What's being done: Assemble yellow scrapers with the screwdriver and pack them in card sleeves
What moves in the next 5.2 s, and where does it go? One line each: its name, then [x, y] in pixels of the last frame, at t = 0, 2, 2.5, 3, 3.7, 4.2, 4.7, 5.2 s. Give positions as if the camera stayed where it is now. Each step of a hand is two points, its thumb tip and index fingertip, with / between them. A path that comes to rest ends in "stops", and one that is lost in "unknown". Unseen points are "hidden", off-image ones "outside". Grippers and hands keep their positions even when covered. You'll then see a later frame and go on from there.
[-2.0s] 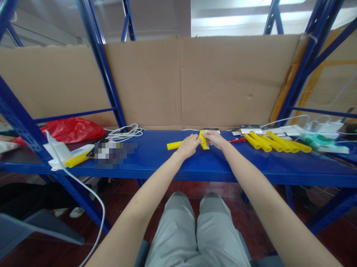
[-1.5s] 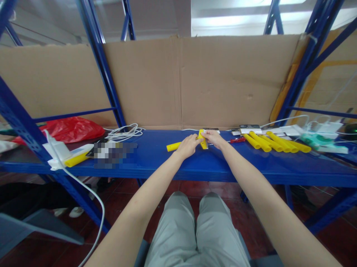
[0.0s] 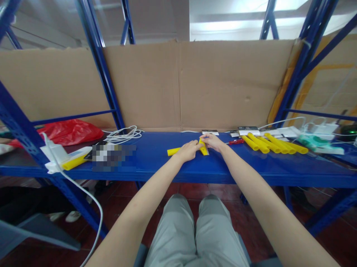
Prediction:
right hand: [201, 140]/[200, 138] [210, 138]/[209, 136] unknown

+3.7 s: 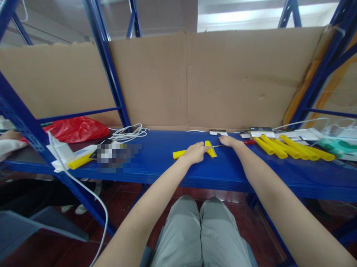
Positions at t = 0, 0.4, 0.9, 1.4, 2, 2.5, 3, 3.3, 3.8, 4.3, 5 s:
right hand: [219, 138]/[217, 140] [218, 140]/[216, 141] [222, 137]/[218, 134] [224, 140]/[219, 133] [223, 142]/[220, 141] [221, 143]/[220, 144] [215, 140]/[214, 142] [212, 142]/[212, 145] [210, 142]/[209, 145] [211, 143]/[209, 144] [211, 143]/[207, 137]

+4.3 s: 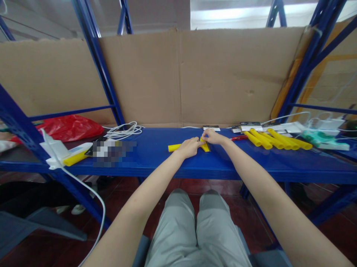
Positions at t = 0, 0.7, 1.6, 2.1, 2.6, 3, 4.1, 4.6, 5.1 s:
left hand: [198, 145]/[206, 143] [197, 145]/[206, 143] [198, 143]/[201, 139] [195, 144]/[199, 138] [196, 145]/[201, 141] [196, 146]/[201, 141] [196, 146]/[201, 142] [196, 146]/[201, 142] [193, 142]/[198, 137]
right hand: [203, 138]/[202, 139] [203, 138]/[200, 132] [201, 138]/[199, 132] [200, 139]/[198, 133] [220, 135]/[215, 131] [219, 138]/[213, 134] [218, 139]/[216, 141] [218, 137]/[215, 138] [209, 133]/[208, 134]

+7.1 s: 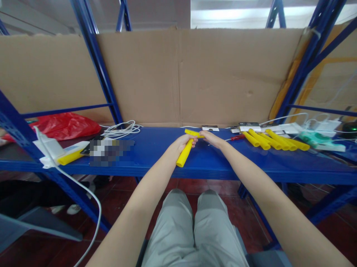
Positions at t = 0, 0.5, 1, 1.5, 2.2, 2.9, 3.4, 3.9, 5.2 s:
red-handled screwdriver: [229, 139] [229, 139] [227, 140] [226, 141] [230, 142] [230, 144] [225, 139] [222, 134] [222, 139]
left hand: [197, 139]/[198, 136] [193, 135]/[193, 132] [192, 135]/[193, 132] [191, 136]/[192, 133] [192, 135]/[192, 132] [191, 136]/[193, 133] [193, 140]/[195, 138] stops

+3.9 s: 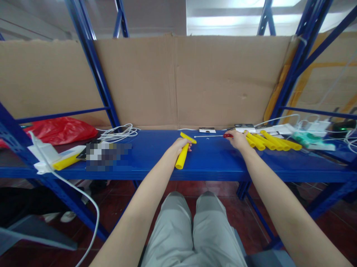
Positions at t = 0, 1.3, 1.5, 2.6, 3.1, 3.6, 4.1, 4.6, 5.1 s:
red-handled screwdriver: [219, 136] [219, 140] [219, 140] [218, 141] [218, 142] [218, 142] stops
right hand: [227, 136]/[223, 135] [227, 142]/[222, 140] [228, 141]/[223, 140] [227, 142]/[222, 140] [226, 143]/[221, 142] [226, 143]/[222, 143] [225, 143]/[220, 142] stops

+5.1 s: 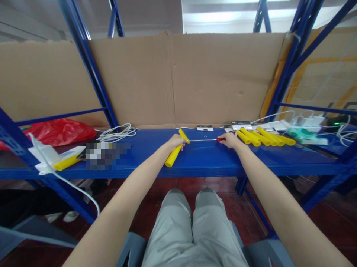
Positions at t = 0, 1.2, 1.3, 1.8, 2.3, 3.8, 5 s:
red-handled screwdriver: [212, 140] [212, 140] [212, 140] [212, 139] [212, 139] [205, 140] [204, 139]
left hand: [186, 143]/[187, 142] [186, 142]/[187, 141] [185, 142]/[187, 141] [186, 142]/[187, 141] [186, 142]/[188, 142] [181, 141]/[179, 140] [180, 140]/[178, 140]
right hand: [221, 141]/[216, 139] [222, 140]/[216, 140] [221, 140]/[216, 139] [220, 140]/[216, 138] [220, 140]/[216, 138] [211, 142]/[212, 139] [210, 141]/[212, 139]

